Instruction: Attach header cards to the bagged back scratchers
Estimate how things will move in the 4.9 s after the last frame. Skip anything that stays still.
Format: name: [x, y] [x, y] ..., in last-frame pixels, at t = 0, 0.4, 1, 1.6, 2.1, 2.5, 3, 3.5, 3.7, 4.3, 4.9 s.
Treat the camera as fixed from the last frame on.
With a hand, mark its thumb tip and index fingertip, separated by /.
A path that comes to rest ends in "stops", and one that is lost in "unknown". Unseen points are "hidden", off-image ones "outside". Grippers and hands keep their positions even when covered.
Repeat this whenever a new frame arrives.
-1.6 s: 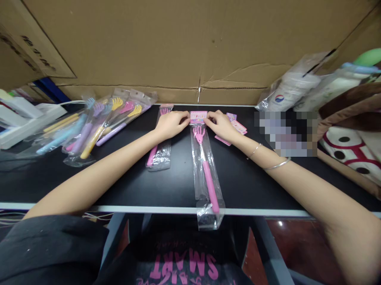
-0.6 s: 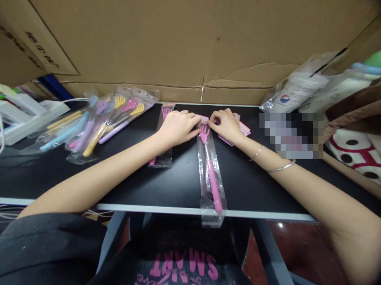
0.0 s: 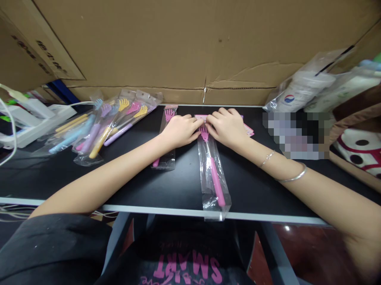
bagged pink back scratcher with header card: [213, 169] [204, 147] [184, 138] [177, 134] stops
left hand: [200, 131]/[198, 125] [188, 124]/[188, 116] [171, 126]/[174, 111] [179, 126]/[177, 110] [177, 126]/[177, 113] [175, 128]/[176, 114] [193, 137]/[198, 127] [192, 137]/[198, 127] [190, 137]/[198, 127] [192, 133]/[195, 130] [192, 134]/[197, 128]
right hand: [207, 123]/[206, 124] [196, 143]/[198, 145] [191, 151]/[185, 143] [179, 145]/[176, 134] [179, 142]/[176, 132] [202, 145]/[197, 137] stops

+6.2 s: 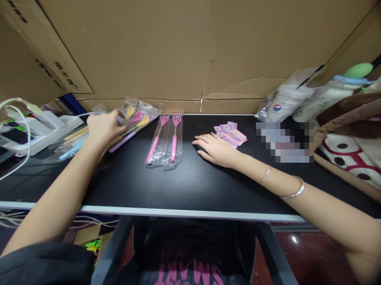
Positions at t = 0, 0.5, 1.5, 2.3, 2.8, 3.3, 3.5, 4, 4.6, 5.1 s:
bagged yellow back scratcher: [116, 132] [147, 106] [203, 151] [203, 154] [202, 154] [206, 168] [207, 166] stops
left hand: [131, 121]/[123, 118] [150, 106]/[147, 96] [205, 140]/[198, 120] [210, 212]/[222, 173] [211, 196]/[217, 175] [216, 164]/[218, 163] [198, 125]/[202, 124] [196, 124]/[200, 121] [199, 116]/[202, 115] [199, 114]/[204, 115]
right hand: [198, 151]/[194, 144] [198, 151]/[193, 144] [209, 130]/[215, 123] [207, 139]/[203, 137] [207, 140]/[202, 139] [202, 141]/[199, 142] stops

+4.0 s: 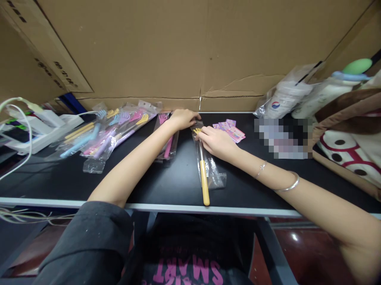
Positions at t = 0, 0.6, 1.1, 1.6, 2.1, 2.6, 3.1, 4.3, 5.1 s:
pink header card with white back: hidden hidden hidden hidden [232, 126] [232, 127] [232, 126] [199, 112] [200, 114]
left hand: [195, 122]/[199, 119] [198, 114]/[201, 113] [198, 112]/[202, 113] [196, 114]/[199, 115] [195, 118]/[196, 116] [195, 118]/[196, 115] [196, 119]/[197, 115] [197, 118]/[197, 115] [198, 114]/[200, 114]
right hand: [201, 140]/[197, 140] [202, 139]/[196, 141] [203, 139]/[196, 140] [216, 126]/[211, 126] [232, 131]/[240, 130] [231, 133]/[237, 128] [229, 120]/[229, 120] [202, 112]/[202, 110] [202, 112]/[200, 110]

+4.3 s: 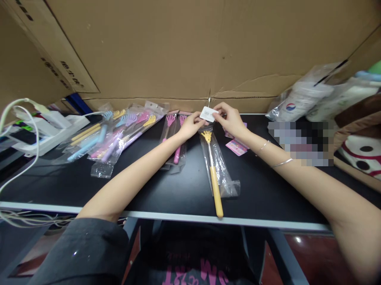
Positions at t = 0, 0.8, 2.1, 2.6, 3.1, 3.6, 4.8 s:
pink header card with white back: [208, 114] [209, 116] [209, 117] [209, 118] [207, 118] [207, 119] [206, 124]
right hand: [212, 114]/[212, 112] [212, 114]/[210, 112] [212, 117]/[212, 114] [211, 120]/[211, 116] [212, 120]/[212, 111] [209, 125]/[208, 113] [210, 126]/[211, 119]

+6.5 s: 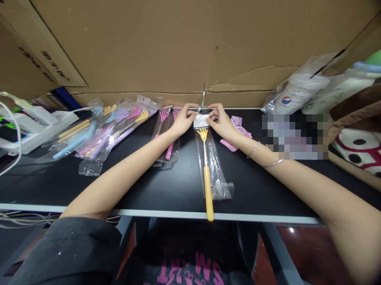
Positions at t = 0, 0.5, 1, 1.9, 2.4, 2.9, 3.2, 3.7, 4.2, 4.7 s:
left hand: [194, 115]/[197, 108] [195, 115]/[199, 108] [193, 104]/[200, 110] [196, 119]/[201, 111] [197, 121]/[202, 111] [200, 123]/[203, 112] [198, 123]/[204, 113] [195, 124]/[204, 113] stops
right hand: [205, 120]/[207, 109] [204, 119]/[207, 113] [204, 119]/[206, 115] stops

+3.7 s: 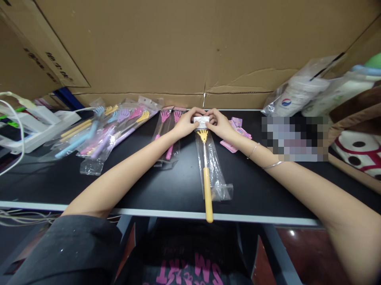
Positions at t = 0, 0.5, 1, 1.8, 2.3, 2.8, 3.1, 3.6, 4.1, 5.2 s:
bagged yellow back scratcher: [207, 169] [207, 169] [207, 169] [207, 169] [208, 169] [215, 168] [232, 165] [244, 167] [237, 170] [232, 160]
pink header card with white back: [201, 121] [201, 122] [201, 122] [201, 121] [201, 121] [203, 120] [205, 119] [209, 121] [206, 121] [199, 119]
left hand: [196, 125]/[205, 114] [195, 125]/[204, 115] [195, 125]/[204, 115] [195, 125]/[204, 116] [192, 125]/[204, 116] [196, 123]/[204, 111] [205, 119]/[206, 109] [207, 121]/[209, 119] [208, 120]/[205, 120] [202, 118]/[201, 116]

